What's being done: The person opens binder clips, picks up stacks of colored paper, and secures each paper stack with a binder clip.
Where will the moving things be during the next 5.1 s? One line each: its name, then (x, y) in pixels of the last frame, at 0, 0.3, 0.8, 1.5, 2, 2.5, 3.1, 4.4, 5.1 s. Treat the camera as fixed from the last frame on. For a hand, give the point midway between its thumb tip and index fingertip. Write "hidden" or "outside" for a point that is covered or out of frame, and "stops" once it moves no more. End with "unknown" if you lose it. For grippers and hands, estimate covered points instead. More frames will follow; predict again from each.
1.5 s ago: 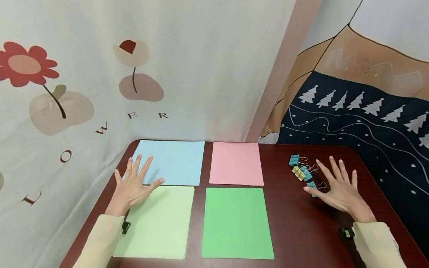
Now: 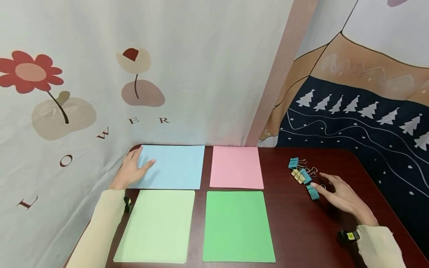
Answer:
teal binder clip: (313, 192) (313, 192) (313, 192) (313, 193) (314, 192) (313, 194) (314, 187) (311, 181) (311, 177)
left hand: (140, 153) (142, 156) (141, 164) (141, 164) (140, 165) (141, 165) (141, 165) (135, 171) (129, 164)
right hand: (312, 180) (312, 183) (311, 184) (312, 188) (316, 185) (313, 189) (315, 184) (314, 176) (314, 174)

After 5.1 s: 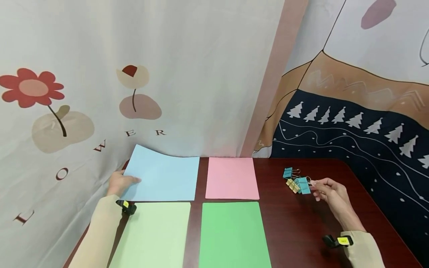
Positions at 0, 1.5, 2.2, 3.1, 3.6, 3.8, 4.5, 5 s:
light blue paper stack: (162, 177) (172, 169) (194, 171) (208, 175) (214, 178) (215, 179) (218, 181) (215, 178)
teal binder clip: (304, 186) (296, 174) (286, 171) (274, 174) (268, 175) (266, 176) (263, 177) (259, 175)
left hand: (125, 177) (141, 173) (161, 175) (175, 179) (179, 181) (181, 181) (184, 182) (178, 178)
right hand: (308, 183) (300, 172) (290, 170) (279, 172) (273, 174) (271, 175) (266, 176) (261, 174)

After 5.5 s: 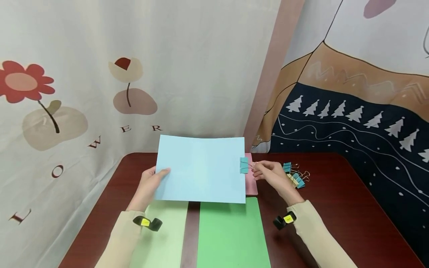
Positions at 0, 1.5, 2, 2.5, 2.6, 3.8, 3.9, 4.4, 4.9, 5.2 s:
light blue paper stack: (201, 169) (164, 168) (156, 169) (153, 174) stops
teal binder clip: (245, 165) (203, 163) (194, 163) (191, 168) stops
left hand: (163, 168) (122, 164) unknown
right hand: (248, 165) (204, 162) (195, 162) (192, 169) (192, 169) (191, 169) (191, 166) (205, 161) (221, 164) (234, 164)

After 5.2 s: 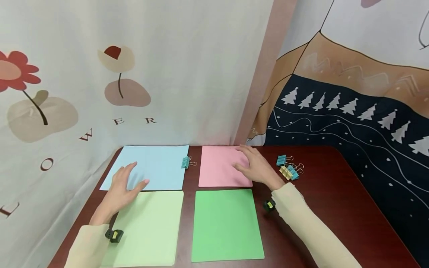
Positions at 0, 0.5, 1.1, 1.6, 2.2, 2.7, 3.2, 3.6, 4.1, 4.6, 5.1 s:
pale green paper stack: (144, 226) (144, 226) (144, 226) (144, 226) (144, 226) (145, 227) (145, 226) (145, 227) (147, 226) (149, 221) (152, 209)
yellow binder clip: (286, 173) (286, 173) (286, 173) (283, 173) (281, 176) (279, 178) (278, 177) (277, 180) (277, 176) (277, 173) (276, 171)
left hand: (134, 171) (136, 190) (135, 207) (133, 208) (133, 205) (124, 215) (124, 215) (124, 215) (126, 210) (129, 202) (131, 192)
right hand: (229, 157) (255, 158) (279, 164) (282, 169) (279, 169) (278, 170) (278, 171) (278, 177) (278, 172) (278, 169) (278, 168)

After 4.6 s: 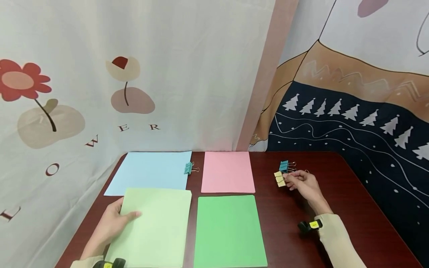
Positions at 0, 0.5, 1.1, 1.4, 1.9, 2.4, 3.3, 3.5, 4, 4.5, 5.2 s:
pale green paper stack: (152, 226) (155, 214) (171, 197) (180, 191) (193, 186) (200, 186) (209, 189) (210, 189) (212, 191) (209, 191) (188, 193)
yellow binder clip: (280, 179) (278, 177) (274, 174) (271, 176) (264, 176) (257, 178) (247, 182) (245, 184) (241, 184) (237, 185) (217, 189)
left hand: (132, 207) (134, 198) (150, 180) (158, 176) (171, 171) (178, 171) (186, 175) (188, 175) (191, 176) (184, 175) (164, 175)
right hand: (281, 175) (280, 174) (276, 172) (273, 172) (267, 173) (260, 176) (250, 180) (248, 182) (243, 182) (239, 182) (220, 189)

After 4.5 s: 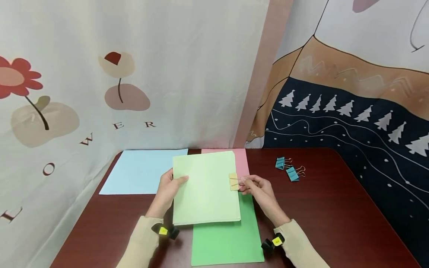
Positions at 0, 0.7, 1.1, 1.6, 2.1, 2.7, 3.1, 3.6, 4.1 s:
pale green paper stack: (205, 188) (185, 190) (166, 196) (147, 209) (136, 224) (135, 230) stops
yellow binder clip: (234, 182) (213, 186) (194, 193) (176, 203) (164, 216) (165, 224) stops
left hand: (180, 172) (161, 173) (142, 178) (123, 190) (111, 205) (109, 217) (109, 217) (108, 198) (129, 177)
right hand: (236, 179) (216, 186) (196, 194) (176, 203) (165, 219) (168, 225) (168, 226) (175, 211) (199, 194)

